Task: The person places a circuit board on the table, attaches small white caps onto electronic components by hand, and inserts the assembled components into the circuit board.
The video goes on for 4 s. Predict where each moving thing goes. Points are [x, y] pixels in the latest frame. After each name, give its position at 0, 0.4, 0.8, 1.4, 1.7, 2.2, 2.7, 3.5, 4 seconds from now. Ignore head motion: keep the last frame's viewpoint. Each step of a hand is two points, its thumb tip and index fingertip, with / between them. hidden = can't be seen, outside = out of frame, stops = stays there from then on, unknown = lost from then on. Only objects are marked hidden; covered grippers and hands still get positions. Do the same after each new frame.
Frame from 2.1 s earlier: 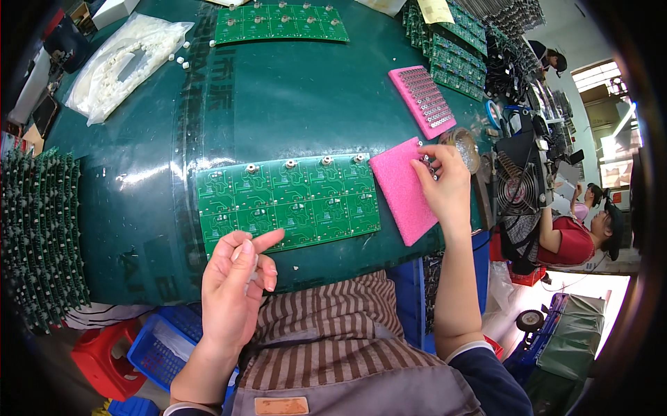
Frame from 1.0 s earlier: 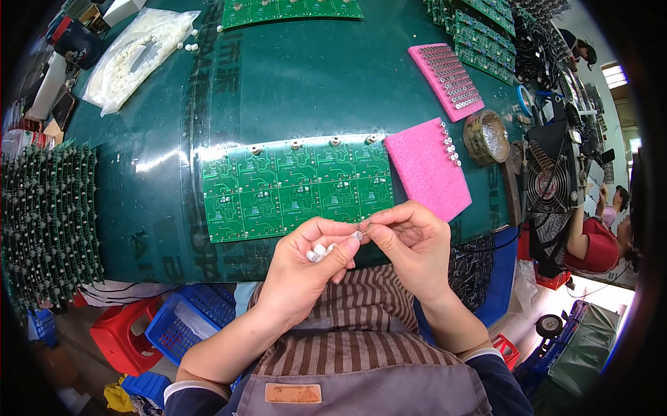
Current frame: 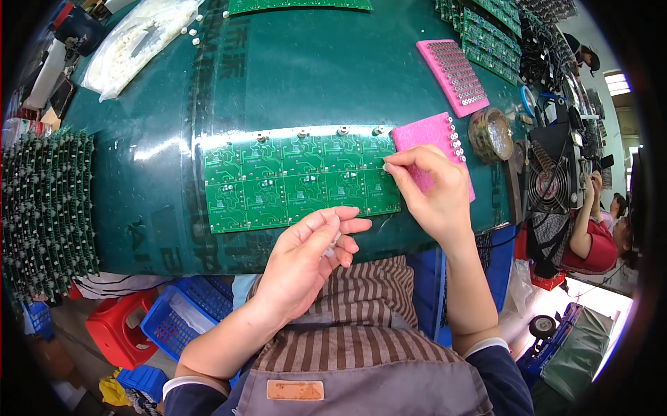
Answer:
handful of small white caps: [331, 245] [325, 250] [330, 249] [327, 241] [326, 236] [320, 238] [315, 240] [325, 252] [319, 247]
small metal electronic component: hidden hidden hidden [453, 130] [457, 132] [371, 222] [351, 219] [347, 168] [347, 171]
left hand: [335, 217]/[354, 211] [328, 213]/[351, 209] [338, 215]/[355, 208] [335, 217]/[359, 220] [352, 223]/[363, 215] [348, 221]/[362, 209] [348, 223]/[354, 207] [328, 209]/[351, 211] [320, 211]/[346, 209]
right hand: [397, 167]/[398, 160] [396, 168]/[398, 161] [395, 173]/[398, 167] [456, 137]/[458, 136] [458, 139]/[461, 139] [376, 226]/[378, 216] [361, 220]/[362, 213] [358, 167]/[363, 163] [357, 173]/[362, 170]

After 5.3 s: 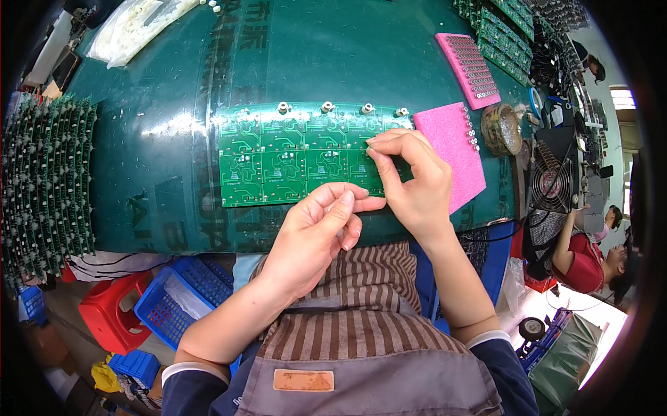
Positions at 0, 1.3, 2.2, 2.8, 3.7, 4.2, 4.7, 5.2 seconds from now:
handful of small white caps: hidden hidden [337, 215] [331, 220] [329, 242] [317, 243] [313, 238] [298, 224]
small metal electronic component: hidden hidden [423, 178] [374, 212] [329, 150] stops
left hand: [347, 190]/[367, 193] [349, 197]/[365, 186] [361, 202]/[372, 196] [354, 203]/[367, 192] [335, 204]/[357, 198] [317, 198]/[342, 197] [313, 194]/[336, 199] [322, 210]/[337, 196]
right hand: [378, 154]/[382, 150] [381, 164]/[390, 157] [425, 183]/[433, 172] [376, 222]/[387, 217] [348, 147]/[348, 141] [345, 144]/[346, 139] [345, 152]/[347, 148] [467, 109]/[472, 104]

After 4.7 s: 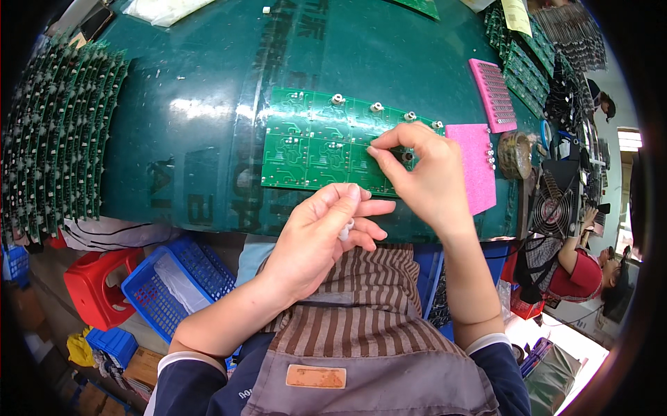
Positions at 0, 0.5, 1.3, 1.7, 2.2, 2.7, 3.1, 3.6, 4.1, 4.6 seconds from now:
handful of small white caps: [346, 229] [333, 213] [335, 207] [320, 207] [323, 223] [323, 224] [323, 225] [327, 228] [326, 222] [325, 214]
small metal electronic component: hidden hidden [386, 196] [358, 177] [339, 139] [337, 140] [334, 142] stops
left hand: [353, 186]/[371, 195] [359, 203]/[371, 192] [367, 196]/[372, 184] [346, 190]/[355, 175] [325, 191]/[344, 178] [324, 193]/[347, 179] [324, 193]/[347, 180] [331, 191]/[354, 186] [338, 208]/[359, 206] [355, 201]/[369, 188]
right hand: [383, 152]/[386, 149] [488, 132]/[492, 128] [392, 206]/[395, 196] [365, 183]/[365, 173] [353, 134]/[354, 132] [349, 136]/[351, 133] [346, 137]/[348, 135] [348, 145]/[355, 143] [481, 135]/[485, 134] [494, 144]/[497, 142]

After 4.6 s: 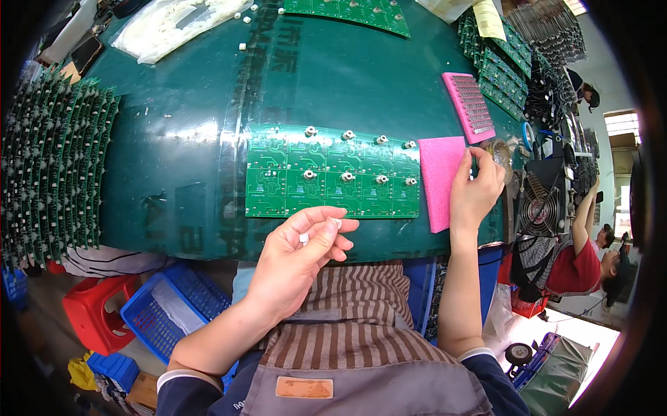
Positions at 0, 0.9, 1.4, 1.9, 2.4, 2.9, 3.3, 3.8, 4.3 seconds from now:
small metal electronic component: [469, 151] [307, 170] [267, 122] [267, 122] [268, 126] stops
small metal electronic component: hidden hidden hidden hidden hidden hidden [471, 160] [346, 228] [340, 239]
left hand: [332, 224]/[346, 211] [313, 215]/[328, 199] [306, 213]/[329, 198] [299, 209]/[328, 197] [302, 205]/[332, 198] [301, 211]/[322, 199] [318, 216]/[338, 214] [330, 234]/[337, 222] [330, 233]/[346, 230]
right hand: [470, 155]/[474, 152] [317, 174]/[316, 165] [279, 117]/[284, 114] [279, 118]/[283, 116] [280, 124]/[287, 122] [416, 140]/[419, 127] [469, 164]/[471, 163] [352, 230]/[353, 219] [346, 244]/[349, 235]

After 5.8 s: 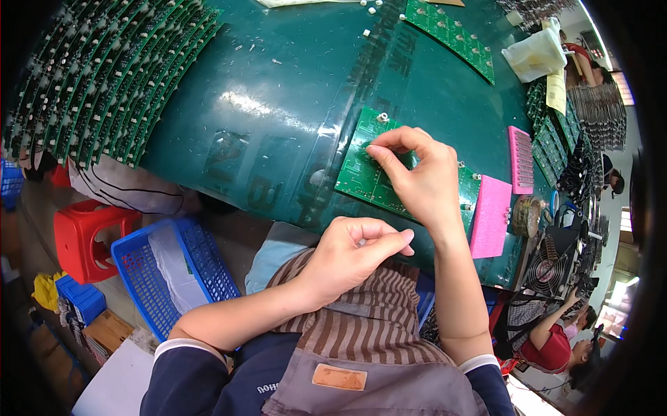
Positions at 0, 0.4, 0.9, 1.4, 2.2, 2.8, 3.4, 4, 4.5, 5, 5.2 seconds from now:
green circuit board: [412, 177] [412, 177] [412, 177] [412, 177] [404, 178] [413, 117] [445, 75] stops
green circuit board: hidden hidden hidden hidden [559, 147] [549, 149] [556, 151] [416, 186] [408, 178] stops
handful of small white caps: hidden hidden hidden hidden hidden hidden hidden hidden [379, 163] [423, 199] [437, 212]
small metal electronic component: hidden hidden hidden hidden [462, 203] [469, 143] [488, 106] stops
small metal electronic component: hidden hidden hidden hidden [441, 194] [447, 129] [471, 91] stops
small metal electronic component: hidden hidden hidden hidden [415, 182] [422, 115] [452, 75] stops
small metal electronic component: hidden hidden hidden hidden [382, 169] [391, 102] [427, 60] [434, 60] stops
small metal electronic component: [382, 118] [382, 118] [382, 118] [382, 118] [372, 116] [377, 55] [414, 27] stops
small metal electronic component: [369, 151] [368, 147] [367, 152] [365, 149] [355, 155] [368, 87] [409, 45] stops
left hand: [407, 236]/[407, 251] [404, 232]/[401, 250] [403, 234]/[402, 250] [400, 235]/[399, 251] [380, 224]/[398, 203] [389, 142]/[402, 125] [433, 93]/[436, 80] [312, 53]/[327, 44] [383, 128]/[392, 143] [447, 195]/[447, 194] [456, 201]/[457, 203]
right hand: [380, 149]/[383, 145] [376, 146]/[380, 143] [375, 151]/[380, 147] [374, 150]/[378, 146] [503, 131]/[508, 120] [536, 157]/[551, 128] [561, 164]/[571, 147] [366, 201]/[371, 167] [466, 214]/[474, 202] [505, 208]/[506, 210] [507, 210]/[511, 207]

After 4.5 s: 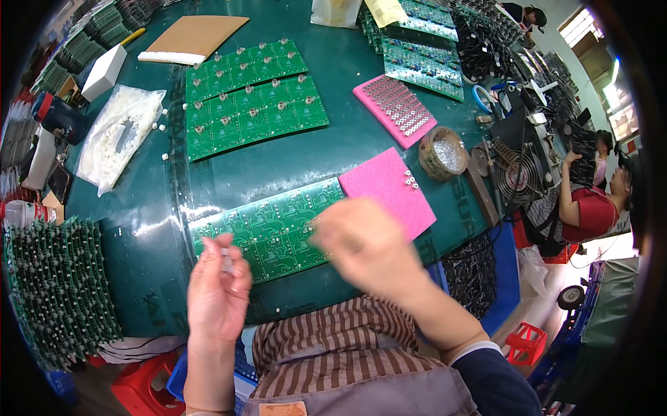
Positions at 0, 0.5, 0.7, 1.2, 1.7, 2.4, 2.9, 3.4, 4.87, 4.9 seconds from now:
handful of small white caps: [225, 260] [280, 259] [303, 257] [310, 254] [306, 259] [310, 242] [317, 253] [302, 261] [314, 268] [312, 268]
small metal electronic component: hidden [410, 167] [404, 166] [344, 234] [334, 230] [330, 175] [329, 178] [329, 184] stops
left hand: [205, 238]/[230, 232] [302, 238]/[313, 228] [316, 235]/[327, 229] [331, 236]/[338, 226] [328, 240]/[333, 225] [316, 236]/[328, 224] [309, 235]/[326, 223] [318, 238]/[330, 230] [328, 258]/[333, 240] [326, 257]/[331, 240]
right hand: [333, 240]/[329, 226] [412, 170]/[416, 171] [407, 178]/[408, 173] [351, 240]/[352, 228] [342, 228]/[339, 219] [337, 174]/[338, 171] [336, 180]/[337, 175] [376, 176]/[379, 167] [355, 219]/[355, 213] [355, 216]/[356, 209]

